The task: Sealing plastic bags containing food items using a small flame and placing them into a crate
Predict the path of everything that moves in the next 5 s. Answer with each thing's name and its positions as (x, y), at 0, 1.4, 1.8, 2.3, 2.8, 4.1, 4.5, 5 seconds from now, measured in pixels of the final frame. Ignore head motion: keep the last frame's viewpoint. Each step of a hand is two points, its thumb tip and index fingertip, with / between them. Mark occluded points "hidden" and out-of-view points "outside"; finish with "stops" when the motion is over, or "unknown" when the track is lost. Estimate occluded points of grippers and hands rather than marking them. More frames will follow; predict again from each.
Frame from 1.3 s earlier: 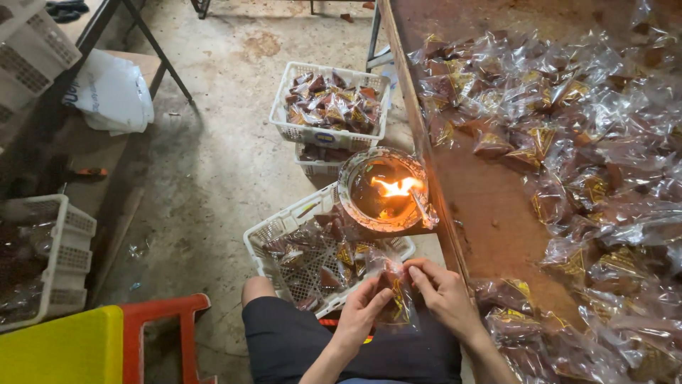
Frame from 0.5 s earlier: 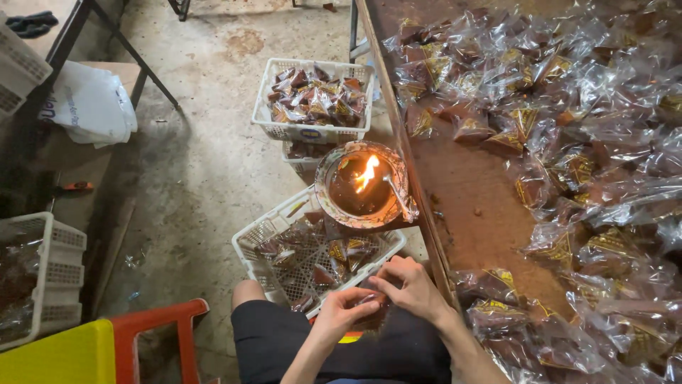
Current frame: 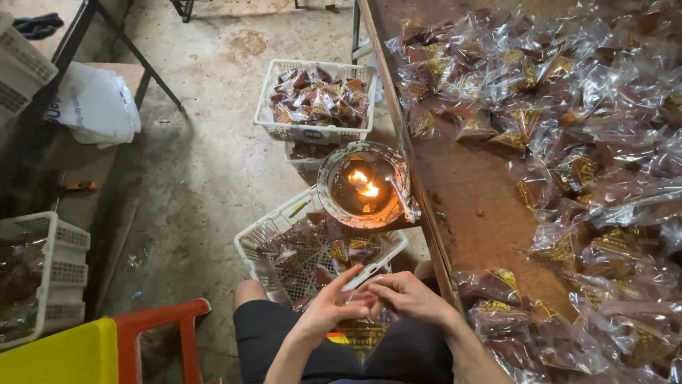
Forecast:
clear bag with brown triangular cake: (362, 325) (347, 278) (357, 244) (346, 266) hidden hidden hidden hidden
clear bag with brown triangular cake: (490, 287) (490, 287) (490, 287) (490, 287) hidden (354, 268) (354, 282) (353, 282)
left hand: (367, 312)/(362, 266) (339, 266)/(343, 262) (339, 267)/(358, 263) (331, 259)/(344, 259) (311, 268)/(339, 268) (351, 278)/(353, 267) (369, 293)/(356, 275) (366, 293)/(350, 263)
right hand: (369, 290)/(359, 299) (379, 264)/(379, 251) (357, 222)/(346, 235) (340, 255)/(333, 252) (459, 264)/(458, 243) (376, 264)/(379, 265) (369, 271)/(375, 275) (369, 272)/(367, 277)

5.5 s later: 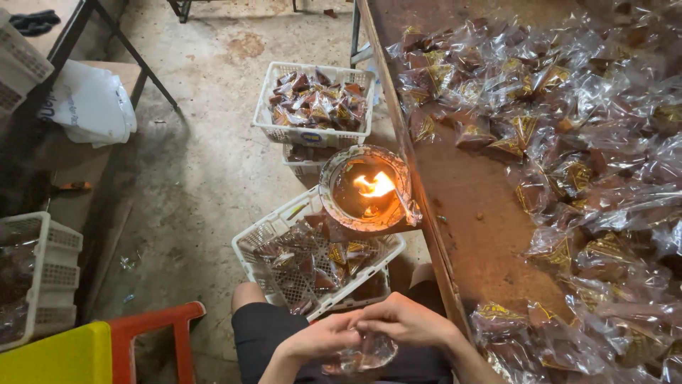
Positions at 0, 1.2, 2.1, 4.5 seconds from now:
clear bag with brown triangular cake: (362, 352) (357, 286) (347, 266) hidden
clear bag with brown triangular cake: hidden hidden (555, 249) (511, 229)
left hand: (356, 335)/(383, 317) (354, 272)/(359, 265) (334, 260)/(349, 253) (474, 322)/(444, 278)
right hand: (360, 329)/(346, 328) (371, 261)/(387, 266) (345, 248)/(336, 245) (643, 278)/(654, 297)

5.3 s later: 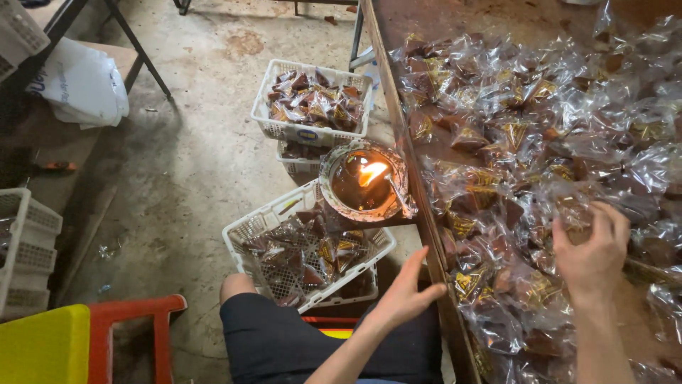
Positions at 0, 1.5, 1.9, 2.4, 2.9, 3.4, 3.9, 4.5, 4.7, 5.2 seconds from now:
clear bag with brown triangular cake: (570, 213) (373, 278) (359, 265) (351, 253) (356, 237) (365, 230) (359, 231) hidden hidden hidden
clear bag with brown triangular cake: hidden (477, 172) (477, 172) (477, 172) (477, 172) (477, 172) (477, 172) (473, 182) (482, 187) (482, 194)
left hand: (445, 288)/(427, 248) (387, 283)/(387, 278) (366, 265)/(366, 261) (359, 246)/(352, 238) (347, 231)/(353, 239) (321, 225)/(329, 213) (344, 226)/(351, 223) (324, 231)/(352, 231) (323, 232)/(350, 233) (343, 230)/(368, 236)
right hand: (555, 219)/(582, 208) (357, 227)/(358, 253) (376, 244)/(363, 226) (370, 235)/(365, 235) (355, 215)/(344, 219) (357, 209)/(354, 221) (353, 217)/(352, 213) (469, 204)/(480, 181) (484, 190)/(497, 192) (512, 178)/(510, 193)

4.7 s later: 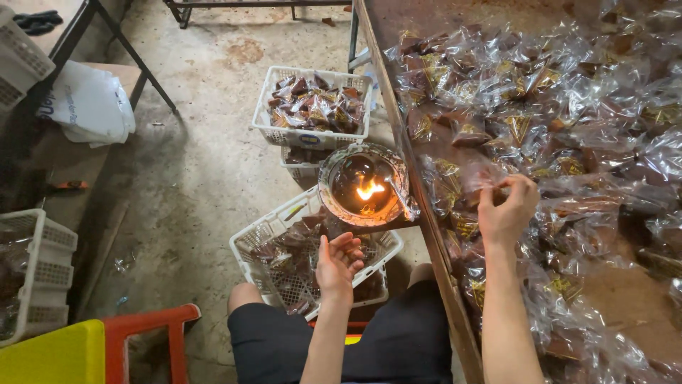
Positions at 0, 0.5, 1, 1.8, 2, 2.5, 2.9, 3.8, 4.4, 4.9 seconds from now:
clear bag with brown triangular cake: (482, 183) (482, 191) (508, 195) (350, 238) (347, 240) (356, 245) (368, 277) (352, 247) (350, 257) (367, 221)
left hand: (322, 237)/(350, 236) (341, 235)/(367, 239) (379, 241)/(388, 236) (333, 227)/(347, 233) (349, 228)/(347, 230) (342, 228)/(350, 241) (375, 283)/(377, 275) (349, 236)/(345, 226) (332, 223)/(351, 223) (356, 232)/(386, 261)
right hand: (486, 186)/(498, 187) (514, 173)/(512, 188) (506, 184)/(496, 192) (386, 212)/(388, 221) (370, 222)/(378, 219) (384, 204)/(375, 222) (363, 244)/(350, 247) (376, 225)/(384, 225) (338, 243)/(334, 257) (363, 206)/(357, 214)

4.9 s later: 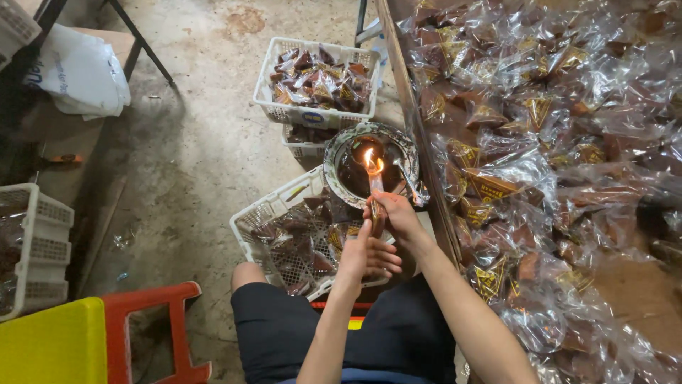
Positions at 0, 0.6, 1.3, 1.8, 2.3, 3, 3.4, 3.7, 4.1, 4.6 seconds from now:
clear bag with brown triangular cake: (375, 208) (353, 236) hidden hidden hidden hidden hidden hidden hidden hidden
clear bag with brown triangular cake: (492, 186) (492, 186) (484, 193) (483, 187) (383, 246) (372, 253) (366, 249) (367, 233) (372, 233) (362, 235)
left hand: (364, 220)/(394, 250) (328, 231)/(336, 216) (399, 238)/(395, 217) (397, 236)/(394, 220) (402, 244)/(388, 235) (377, 253)/(375, 248) (371, 239)/(369, 234) (359, 222)/(361, 216) (362, 227)/(368, 230) (328, 215)/(333, 205)
right hand: (371, 192)/(365, 201) (409, 187)/(407, 176) (456, 201)/(451, 197) (471, 178)/(476, 183) (402, 200)/(403, 211) (391, 223)/(390, 212) (385, 232)/(380, 228) (386, 220)/(384, 207) (374, 212)/(365, 221) (347, 215)/(343, 219)

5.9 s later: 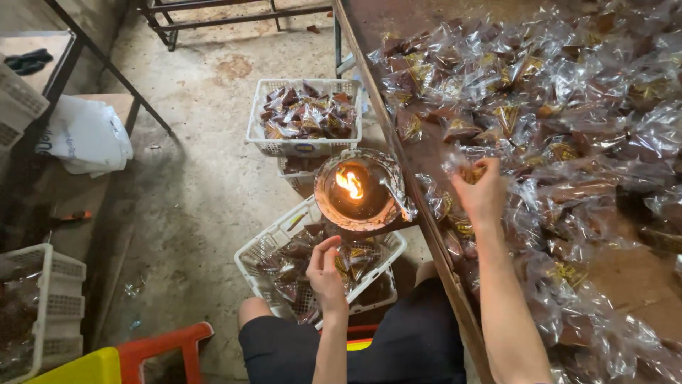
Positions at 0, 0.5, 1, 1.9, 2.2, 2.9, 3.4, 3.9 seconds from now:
clear bag with brown triangular cake: (465, 171) (362, 226) (353, 248) (363, 275) (355, 255) (359, 217) (329, 251) hidden
clear bag with brown triangular cake: (436, 199) (436, 199) (436, 199) (436, 199) (436, 199) (436, 199) (436, 199) (451, 190)
left hand: (332, 246)/(337, 236) (354, 242)/(355, 243) (343, 250)/(350, 255) (368, 272)/(368, 272) (360, 249)/(353, 235) (353, 238)/(382, 250) (320, 254)/(315, 240) (343, 250)/(347, 238)
right hand: (447, 180)/(469, 170) (374, 207)/(378, 215) (364, 226)/(372, 237) (371, 260)/(361, 261) (370, 227)/(375, 235) (354, 204)/(350, 215) (359, 205)/(358, 196) (445, 191)/(454, 190)

